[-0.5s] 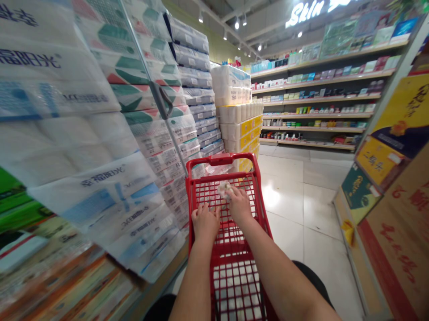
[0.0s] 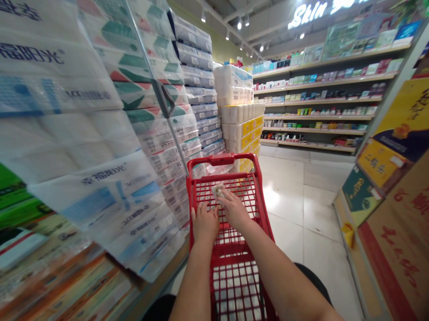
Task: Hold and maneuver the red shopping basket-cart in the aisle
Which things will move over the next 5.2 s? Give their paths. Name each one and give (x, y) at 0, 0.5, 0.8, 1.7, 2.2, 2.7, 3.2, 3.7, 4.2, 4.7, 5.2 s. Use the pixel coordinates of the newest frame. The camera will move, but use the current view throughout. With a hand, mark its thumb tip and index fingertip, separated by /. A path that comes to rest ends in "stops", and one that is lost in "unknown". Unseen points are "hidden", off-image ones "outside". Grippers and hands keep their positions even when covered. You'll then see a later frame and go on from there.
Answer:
crumpled white cleaning cloth: (219, 191) (227, 184) (228, 183) (222, 188) (226, 186) (217, 190) (223, 186) (214, 192) (225, 188) (213, 195) (220, 192)
right hand: (228, 204)/(220, 194) (228, 201)/(223, 193) (230, 200)/(224, 191) (229, 202)/(223, 195) (228, 200)/(227, 188) (227, 201)/(224, 188) (227, 201)/(222, 190) (223, 203)/(219, 192) (230, 198)/(228, 192) (223, 207)/(214, 197) (228, 207)/(220, 197)

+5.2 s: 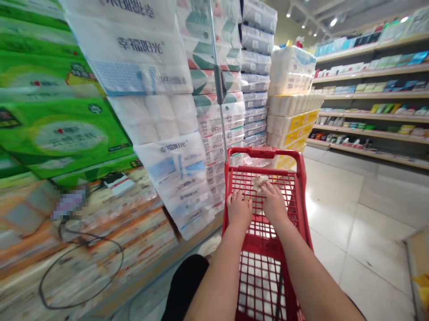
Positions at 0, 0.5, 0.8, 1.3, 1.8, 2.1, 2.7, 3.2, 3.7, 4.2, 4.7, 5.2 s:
red shopping basket-cart: (264, 230) (264, 229) (263, 229) (260, 224) (259, 225) (260, 223) (259, 224) (259, 224) (257, 221) (257, 220) (259, 225) (259, 224)
crumpled white cleaning cloth: (259, 183) (253, 186) (252, 187) (268, 183) (260, 185) (253, 189) (240, 181) (271, 184) (259, 183) (263, 182) (252, 189) (262, 187)
right hand: (266, 199)/(258, 188) (264, 199)/(255, 189) (263, 199)/(254, 189) (265, 194)/(263, 184) (261, 192)/(260, 190) (258, 191)/(254, 184) (249, 186)/(245, 180) (270, 194)/(264, 183) (264, 193)/(257, 187) (260, 187)/(256, 187) (256, 194)/(250, 187) (263, 194)/(259, 186)

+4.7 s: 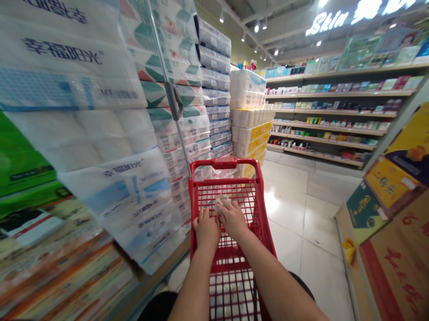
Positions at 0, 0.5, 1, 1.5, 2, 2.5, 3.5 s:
crumpled white cleaning cloth: (221, 203) (230, 200) (230, 199) (223, 206) (236, 199) (231, 202) hidden
right hand: (224, 208)/(219, 202) (231, 206)/(227, 199) (230, 205)/(225, 200) (228, 207)/(223, 203) (236, 204)/(231, 198) (232, 206)/(227, 202) unknown

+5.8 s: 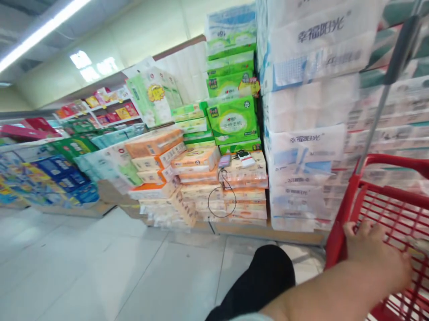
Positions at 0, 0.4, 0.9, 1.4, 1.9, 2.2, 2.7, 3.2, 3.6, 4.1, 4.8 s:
red shopping basket-cart: (389, 245) (395, 256) (403, 271) (418, 289) (421, 293) (421, 286) (423, 287) stops
crumpled white cleaning cloth: hidden hidden hidden outside (405, 230) outside outside outside outside outside outside

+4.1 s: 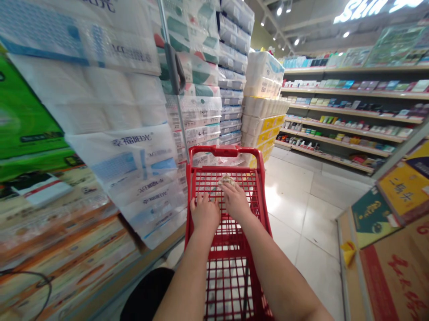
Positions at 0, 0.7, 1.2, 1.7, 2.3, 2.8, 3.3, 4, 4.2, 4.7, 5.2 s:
crumpled white cleaning cloth: (226, 181) (229, 180) (231, 185) (227, 190) (218, 192) (222, 196) (222, 195) (220, 188) (221, 188) (209, 187) (216, 186)
left hand: (217, 201)/(215, 203) (218, 201)/(215, 204) (218, 201)/(215, 204) (217, 201)/(215, 204) (216, 203)/(216, 204) (216, 204)/(215, 205) (217, 198)/(215, 196) (224, 202)/(227, 192) (222, 202)/(226, 191) (217, 200)/(218, 189) (217, 200)/(221, 191)
right hand: (227, 194)/(222, 183) (231, 198)/(223, 184) (230, 193)/(224, 185) (229, 199)/(224, 193) (224, 202)/(217, 195) (241, 188)/(240, 183) (239, 190)/(235, 183) (237, 191)/(233, 184) (236, 192)/(232, 185) (232, 196)/(228, 191) (231, 196)/(228, 193)

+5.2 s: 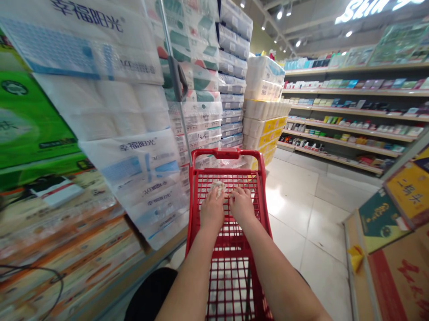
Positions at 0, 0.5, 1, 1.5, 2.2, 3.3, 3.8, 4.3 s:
crumpled white cleaning cloth: (217, 188) (209, 188) (216, 189) (212, 188) (208, 188) (211, 192) (226, 191) (232, 191)
left hand: (218, 201)/(222, 192) (213, 201)/(218, 190) (212, 201)/(216, 189) (213, 202)/(218, 189) (214, 203)/(216, 191) (214, 204)/(218, 193) (228, 208)/(221, 186) (217, 210)/(219, 205)

